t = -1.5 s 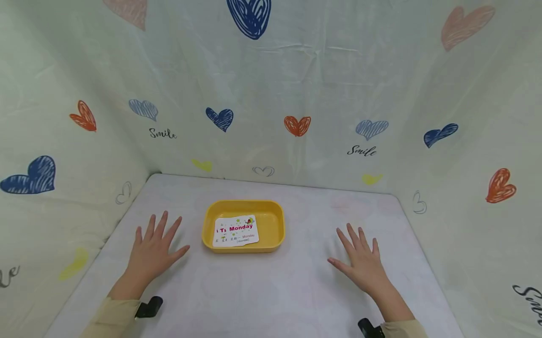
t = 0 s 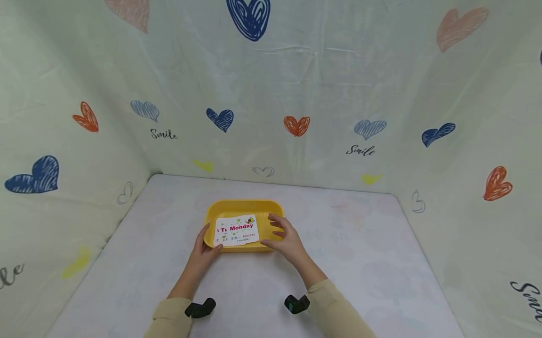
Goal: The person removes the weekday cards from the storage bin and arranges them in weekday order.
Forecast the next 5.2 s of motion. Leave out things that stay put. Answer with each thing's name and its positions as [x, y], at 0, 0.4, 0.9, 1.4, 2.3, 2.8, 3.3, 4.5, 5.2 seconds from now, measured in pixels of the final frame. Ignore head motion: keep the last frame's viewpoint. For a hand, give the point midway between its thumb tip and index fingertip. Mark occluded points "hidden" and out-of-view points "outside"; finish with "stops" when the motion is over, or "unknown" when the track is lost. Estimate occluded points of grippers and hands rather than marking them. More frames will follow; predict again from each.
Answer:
right hand: [262, 229] [254, 225] [248, 223] [246, 229] [248, 228] [248, 231] [248, 235] [242, 230] [244, 230]

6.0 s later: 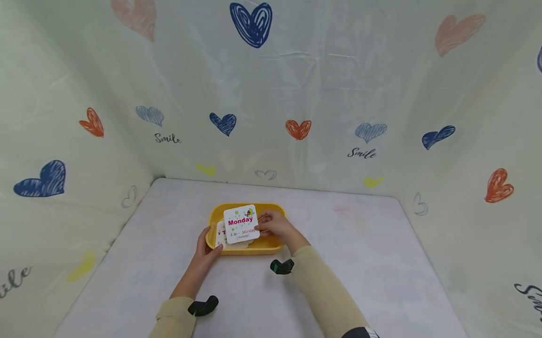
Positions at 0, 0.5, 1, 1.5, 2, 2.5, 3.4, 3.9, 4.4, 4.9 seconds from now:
yellow plastic tray: [246, 229] [246, 228] [246, 228] [247, 228] [254, 228] [265, 228] stops
Monday card: [241, 223] [253, 222] [269, 222] [293, 222] [307, 227] [326, 226] stops
left hand: [211, 237] [211, 237] [211, 236] [208, 233] [215, 232] [225, 232] stops
right hand: [252, 225] [267, 220] [280, 225] [304, 229] [318, 234] [338, 232] stops

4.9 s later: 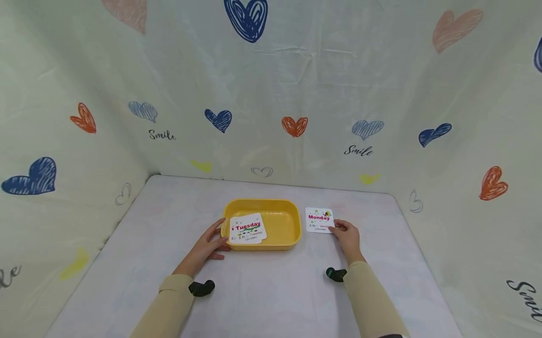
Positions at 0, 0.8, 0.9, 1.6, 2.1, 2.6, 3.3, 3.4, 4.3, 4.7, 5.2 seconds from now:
right hand: [332, 226] [311, 217] [305, 216] [265, 224] [259, 228] [257, 230] [254, 235] [254, 234] [258, 228] stops

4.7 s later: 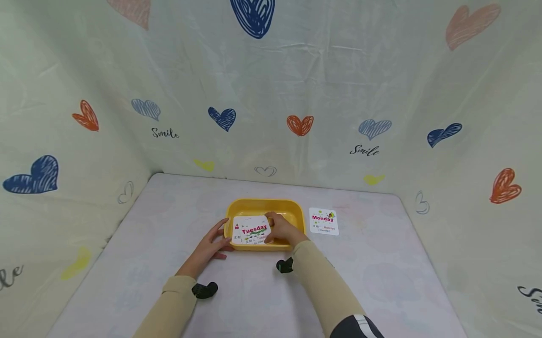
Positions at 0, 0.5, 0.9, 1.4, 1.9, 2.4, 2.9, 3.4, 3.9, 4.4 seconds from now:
Tuesday card: [255, 231] [250, 232] [250, 231] [250, 232] [251, 232] [252, 230] [263, 225] [279, 222] [289, 225] [304, 226]
right hand: [261, 229] [261, 230] [258, 231] [259, 231] [260, 229] [261, 223] [273, 217] [290, 216] [300, 220] [315, 221]

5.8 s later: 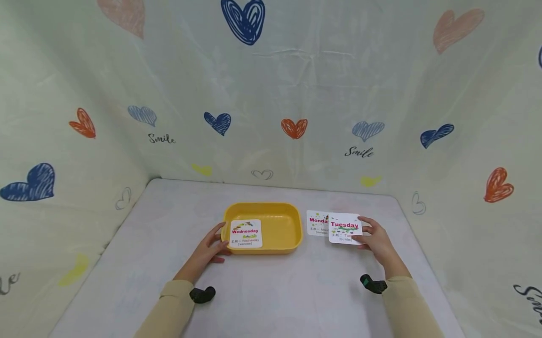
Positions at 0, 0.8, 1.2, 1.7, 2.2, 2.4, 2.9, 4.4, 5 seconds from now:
right hand: [356, 228] [366, 228] [365, 229] [363, 232] [363, 232] [363, 231] [363, 233] [317, 223] [282, 226]

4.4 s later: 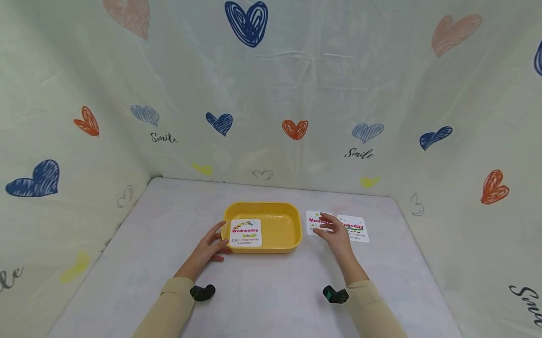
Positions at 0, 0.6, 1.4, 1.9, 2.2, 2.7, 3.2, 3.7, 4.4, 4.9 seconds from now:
right hand: [316, 223] [282, 226] [256, 228] [250, 232] [249, 232] [249, 233] [250, 233] [251, 233] [254, 228] [253, 225]

